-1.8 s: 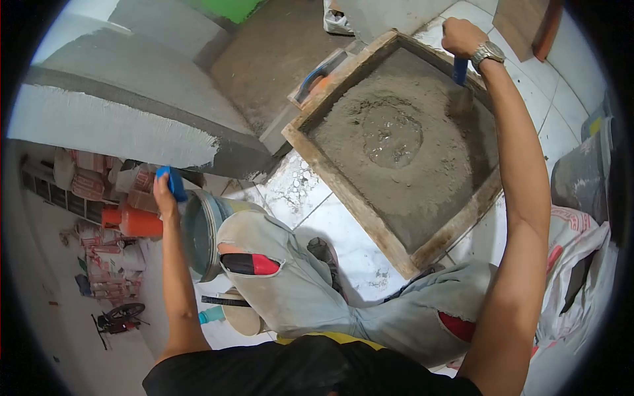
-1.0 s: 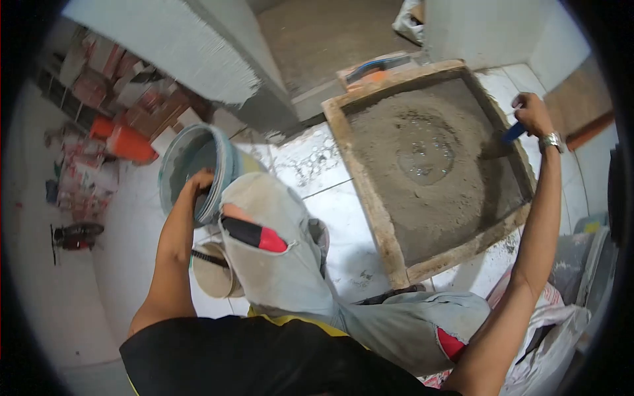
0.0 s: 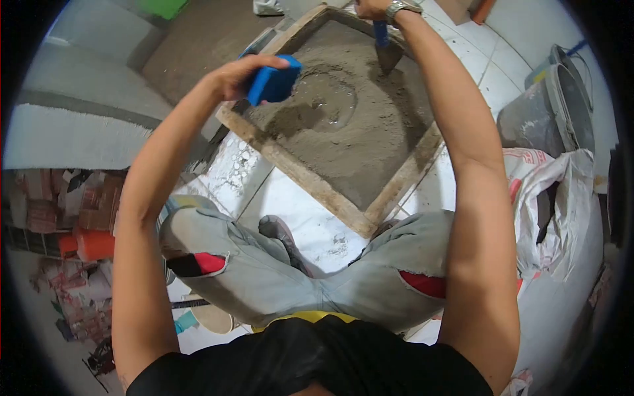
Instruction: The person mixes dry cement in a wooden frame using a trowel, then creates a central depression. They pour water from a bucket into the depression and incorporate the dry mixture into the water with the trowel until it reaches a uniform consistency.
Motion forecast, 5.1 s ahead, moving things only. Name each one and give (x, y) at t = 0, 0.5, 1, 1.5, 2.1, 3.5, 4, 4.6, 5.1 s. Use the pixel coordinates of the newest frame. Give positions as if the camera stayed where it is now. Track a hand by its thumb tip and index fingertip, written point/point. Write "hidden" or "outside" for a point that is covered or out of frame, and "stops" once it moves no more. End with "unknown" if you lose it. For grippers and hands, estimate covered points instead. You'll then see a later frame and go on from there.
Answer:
blue sponge: (274, 80) (332, 65) (321, 62) (286, 69) (153, 222) (110, 187) (293, 88) (302, 47) (298, 53)
left hand: (286, 64)/(289, 73) (335, 70)/(336, 65) (331, 63)/(317, 66) (307, 63)/(304, 51) (157, 221)/(148, 218) (91, 178)/(113, 158) (312, 81)/(305, 74) (301, 55)/(306, 53) (309, 35)/(312, 36)
right hand: (362, 9)/(368, 11) (360, 14)/(365, 15) (353, 13)/(358, 14) (352, 16)/(357, 16) (380, 7)/(379, 5) (375, 3)/(381, 7) (358, 10)/(364, 8) (348, 11)/(352, 8) (345, 13)/(349, 9)

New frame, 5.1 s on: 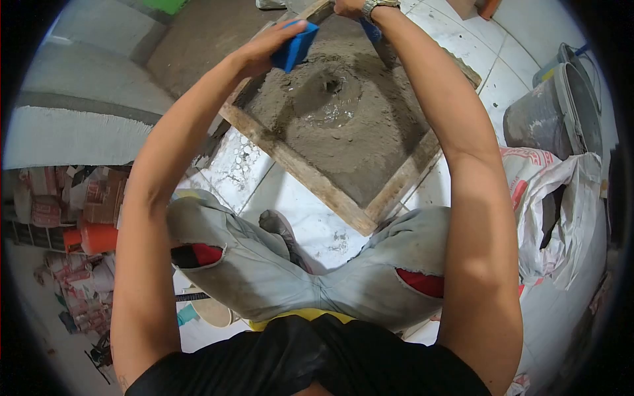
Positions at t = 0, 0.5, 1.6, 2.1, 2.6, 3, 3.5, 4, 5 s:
blue sponge: (295, 47) (128, 202) (138, 223) (162, 96) (318, 91) (334, 99) (238, 52) (150, 224) (119, 204)
blue-handled trowel: (373, 34) (385, 28) (382, 26) (383, 27) (373, 32) (370, 29) (371, 30) (373, 27) (385, 27)
left hand: (306, 29)/(310, 30) (111, 193)/(119, 192) (125, 218)/(138, 214) (154, 72)/(184, 63) (333, 95)/(327, 91) (339, 105)/(334, 102) (249, 36)/(257, 25) (147, 218)/(148, 215) (102, 202)/(118, 181)
right hand: (344, 6)/(349, 2) outside outside outside/(377, 1) (350, 4)/(356, 4) (343, 0)/(353, 0) (351, 4)/(356, 3) (354, 2)/(357, 3) outside

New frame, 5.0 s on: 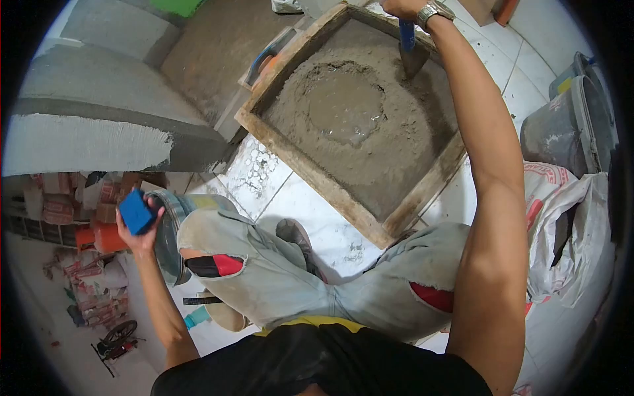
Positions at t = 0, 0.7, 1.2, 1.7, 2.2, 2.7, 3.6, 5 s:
blue sponge: (136, 212) (326, 83) (344, 55) (137, 188) (149, 261) hidden hidden hidden
blue-handled trowel: (407, 39) (399, 43) (404, 42) (429, 40) (420, 47) (437, 86) (416, 72) (379, 57)
left hand: (118, 210)/(134, 189) (337, 80)/(336, 83) (350, 54)/(336, 63) (135, 183)/(130, 173) (119, 109)/(146, 82) (256, 72)/(258, 65) (242, 91)/(245, 87) (257, 57)/(255, 57)
right hand: (392, 7)/(398, 9) (371, 9)/(372, 6) (376, 9)/(383, 8) (424, 9)/(428, 11) (423, 20)/(428, 21) (449, 95)/(455, 92) (413, 76)/(424, 74) (386, 65)/(390, 56)

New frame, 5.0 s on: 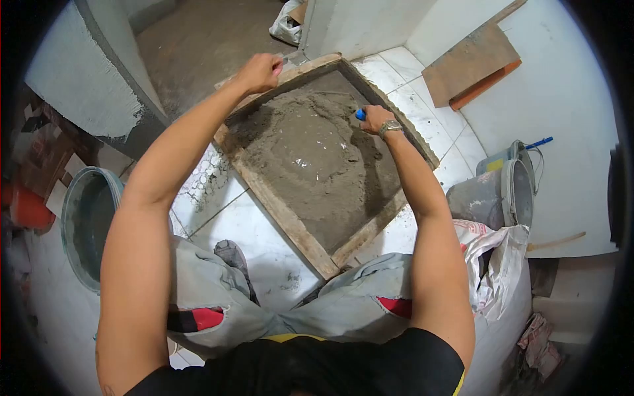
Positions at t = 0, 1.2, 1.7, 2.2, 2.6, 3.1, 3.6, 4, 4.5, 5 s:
blue-handled trowel: (360, 115) (377, 165) (398, 156) (369, 135) (374, 129) (360, 100) (352, 96) (343, 99) (354, 88) (317, 82)
left hand: (272, 73)/(270, 71) (228, 95)/(234, 92) (230, 91)/(239, 86) (235, 86)/(242, 82) (242, 79)/(244, 76) (307, 124)/(308, 114) (294, 246)/(305, 231) (312, 252)/(321, 234) (299, 246)/(307, 228) (291, 225)/(304, 205)
right hand: (364, 123)/(369, 117) (373, 172)/(381, 175) (394, 160)/(401, 163) (370, 143)/(377, 135) (373, 139)/(380, 130) (363, 107)/(364, 104) (357, 97)/(356, 95) (350, 100)/(346, 96) (361, 88)/(355, 80) (321, 80)/(315, 77)

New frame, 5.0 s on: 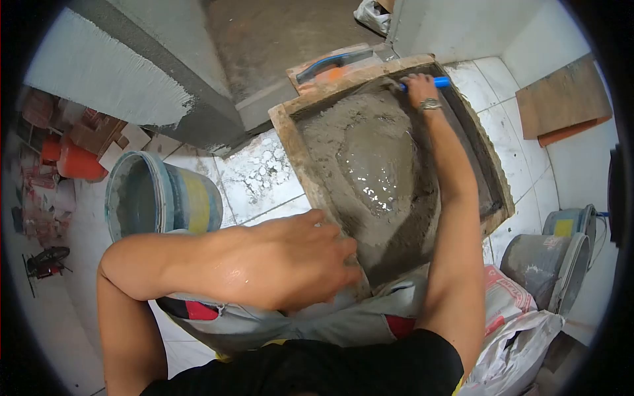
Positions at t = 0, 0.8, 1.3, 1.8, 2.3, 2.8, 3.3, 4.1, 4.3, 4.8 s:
blue-handled trowel: (404, 86) (448, 105) (426, 104) (429, 96) (411, 96) (394, 97) (364, 96) (386, 101) (399, 103) (445, 118)
left hand: (323, 297)/(348, 272) (320, 307)/(332, 288) (328, 308)/(341, 287) (319, 319)/(321, 312) (321, 319)/(333, 305) (319, 314)/(339, 294) (328, 303)/(347, 281) (330, 311)/(343, 291) (322, 306)/(336, 286) (324, 324)/(336, 304)
right hand: (409, 85)/(403, 80) (453, 104)/(450, 101) (433, 104)/(428, 100) (440, 100)/(429, 87) (420, 95)/(411, 90) (403, 97)/(394, 91) (375, 96)/(367, 94) (393, 99)/(387, 94) (408, 104)/(398, 96) (450, 119)/(450, 116)

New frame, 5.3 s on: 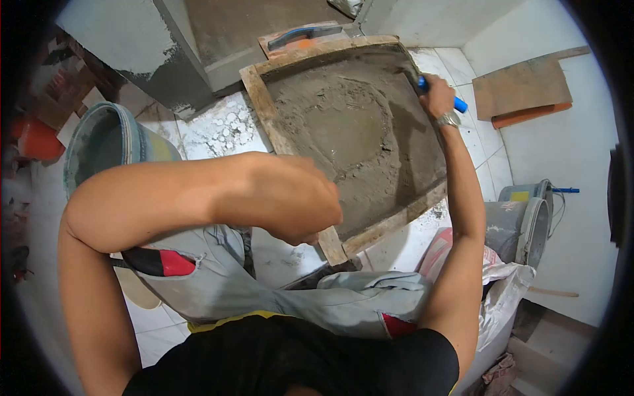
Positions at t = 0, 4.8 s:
blue-handled trowel: (421, 82) (346, 179)
right hand: (425, 93)/(422, 76) (340, 178)/(349, 191)

